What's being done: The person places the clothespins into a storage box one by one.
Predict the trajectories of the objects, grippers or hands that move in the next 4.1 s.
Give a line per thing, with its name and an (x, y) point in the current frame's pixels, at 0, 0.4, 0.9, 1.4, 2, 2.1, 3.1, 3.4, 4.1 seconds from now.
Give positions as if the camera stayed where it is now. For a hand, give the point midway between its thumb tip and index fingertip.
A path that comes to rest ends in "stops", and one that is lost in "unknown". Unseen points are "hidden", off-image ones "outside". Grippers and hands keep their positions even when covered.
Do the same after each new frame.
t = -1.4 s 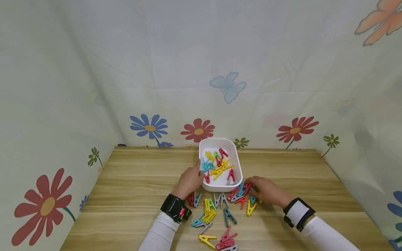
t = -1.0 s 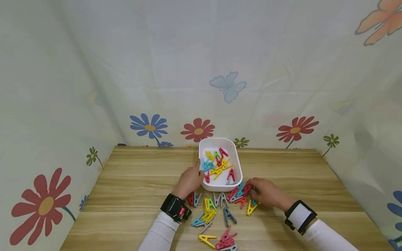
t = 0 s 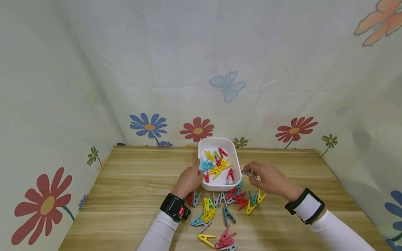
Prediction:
pinkish-grey clothespin: (249, 174) (242, 155) (228, 150) (222, 157) (221, 164) stops
right hand: (247, 173) (240, 158) (228, 151) (220, 157) (219, 163) (219, 167) (221, 224) (222, 229) (225, 227)

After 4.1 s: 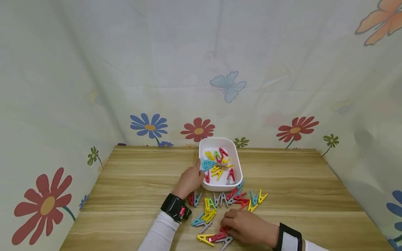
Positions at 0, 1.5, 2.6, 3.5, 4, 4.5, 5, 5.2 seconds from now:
dark grey-blue clothespin: hidden (229, 202) (225, 156) (218, 165) stops
right hand: (226, 228) (231, 202) (224, 158) (221, 148) (241, 157) (254, 187) (254, 198) (255, 200)

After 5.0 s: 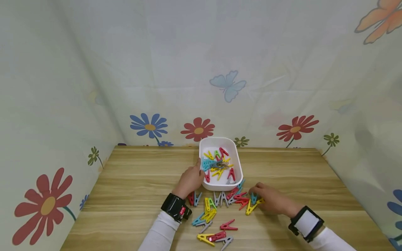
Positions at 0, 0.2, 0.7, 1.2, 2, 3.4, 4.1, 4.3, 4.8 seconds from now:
yellow clothespin: (259, 200) (259, 201) (258, 196) (257, 190) (243, 161) (217, 179) stops
right hand: (254, 197) (256, 200) (256, 196) (253, 188) (240, 162) (234, 149) (247, 171) (244, 175) (241, 177)

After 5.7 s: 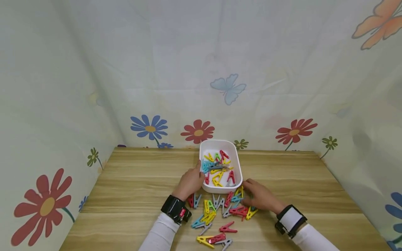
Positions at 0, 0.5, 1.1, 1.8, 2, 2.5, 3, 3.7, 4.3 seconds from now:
light blue clothespin: (236, 199) (233, 208) (234, 213) (234, 205) (233, 202) (236, 189) (235, 164) (220, 152) (212, 164)
right hand: (241, 190) (238, 203) (239, 206) (238, 202) (238, 200) (240, 187) (240, 164) (226, 152) (226, 155)

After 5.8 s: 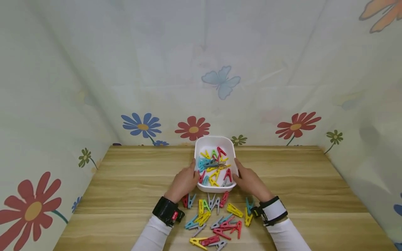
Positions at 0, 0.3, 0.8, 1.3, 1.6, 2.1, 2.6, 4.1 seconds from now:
pale grey-blue clothespin: (191, 201) (191, 201) (191, 201) (192, 202) (190, 213) (189, 218) (188, 217) (212, 153)
left hand: (200, 163) (196, 160) (194, 196) (192, 212) (192, 218) (196, 220) (195, 218) (216, 156)

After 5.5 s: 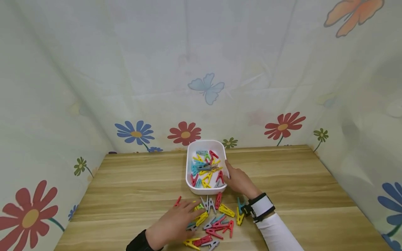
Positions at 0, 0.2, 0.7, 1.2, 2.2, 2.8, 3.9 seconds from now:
grey clothespin: (192, 227) (192, 227) (192, 227) (192, 224) (192, 186) (201, 163) (205, 166)
left hand: (205, 220) (203, 220) (199, 222) (196, 222) (198, 189) (205, 162) (207, 177)

